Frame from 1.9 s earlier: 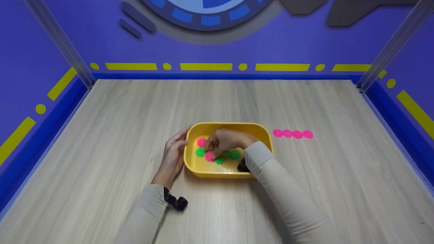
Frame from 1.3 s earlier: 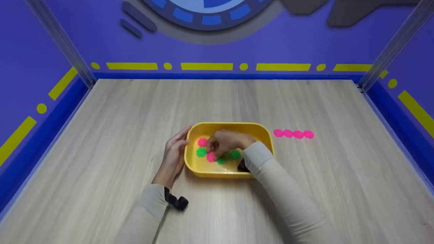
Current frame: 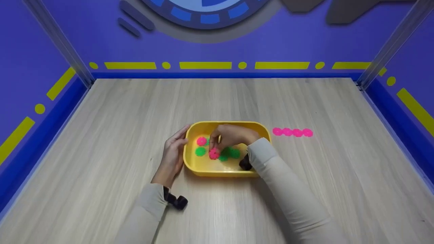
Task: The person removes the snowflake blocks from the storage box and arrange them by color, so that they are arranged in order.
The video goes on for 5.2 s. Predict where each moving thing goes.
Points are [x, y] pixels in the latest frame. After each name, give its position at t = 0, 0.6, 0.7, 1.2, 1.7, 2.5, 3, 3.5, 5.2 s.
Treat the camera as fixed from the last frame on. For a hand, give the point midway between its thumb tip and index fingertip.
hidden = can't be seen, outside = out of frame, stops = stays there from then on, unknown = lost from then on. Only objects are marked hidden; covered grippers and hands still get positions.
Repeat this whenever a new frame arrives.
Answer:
pink snowflake block: [214, 154] [220, 147] [221, 146] [230, 139] [241, 133] [265, 126] [277, 125] [291, 125] [317, 129]
right hand: [216, 154] [223, 146] [224, 145] [233, 139] [244, 132] [268, 126] [281, 125] [293, 124] [321, 129]

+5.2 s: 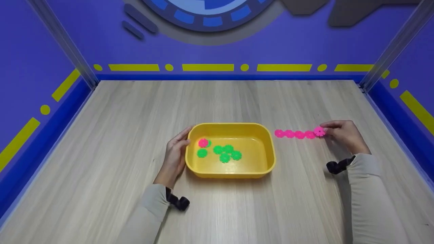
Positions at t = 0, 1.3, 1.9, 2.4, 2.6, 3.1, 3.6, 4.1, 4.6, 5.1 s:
right hand: [323, 131] [324, 134] [324, 134] [324, 133] [323, 131] [318, 125] [303, 121] [288, 121] [271, 122] [250, 126]

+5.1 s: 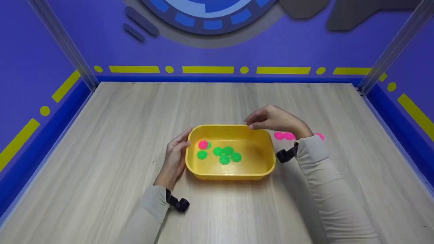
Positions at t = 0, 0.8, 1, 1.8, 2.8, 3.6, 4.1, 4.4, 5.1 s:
pink snowflake block: [203, 145] [203, 145] [203, 145] [203, 145] [203, 145] [206, 152] stops
right hand: [250, 128] [224, 136] [220, 137] [209, 144] [207, 149] [209, 154] stops

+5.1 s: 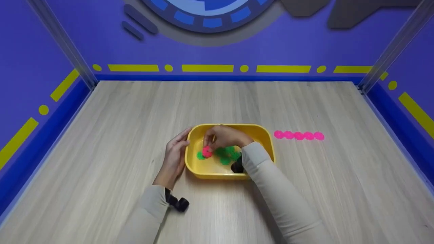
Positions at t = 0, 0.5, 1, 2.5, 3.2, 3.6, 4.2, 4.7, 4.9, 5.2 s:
pink snowflake block: [207, 152] [208, 148] [211, 144] [237, 136] [254, 133] [264, 131] [279, 131] [291, 131] [297, 131] [306, 130]
right hand: [210, 151] [212, 147] [214, 143] [240, 136] [257, 132] [267, 131] [282, 131] [295, 131] [299, 131] [309, 129]

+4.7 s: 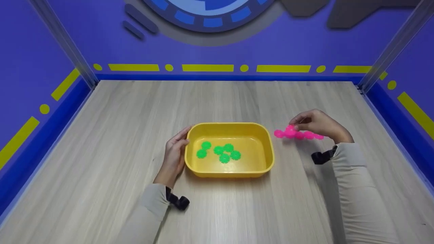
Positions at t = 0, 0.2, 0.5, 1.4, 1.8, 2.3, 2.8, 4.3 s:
pink snowflake block: [291, 130] [297, 130] [306, 129] [326, 131] [329, 133] stops
right hand: [295, 130] [299, 130] [309, 129] [329, 131] [333, 132] [333, 135] [332, 135] [312, 120]

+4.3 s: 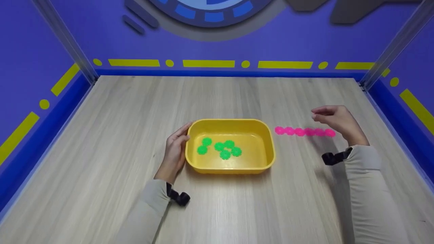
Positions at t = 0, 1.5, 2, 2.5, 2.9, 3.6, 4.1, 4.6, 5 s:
green snowflake block: [236, 152] [236, 152] [236, 152] [236, 152] [236, 152] [236, 152] [235, 151] [236, 148] [239, 142]
right hand: [314, 117] [254, 126] [240, 135] [238, 146] [237, 151] [239, 155] [238, 152] [239, 148] [241, 141]

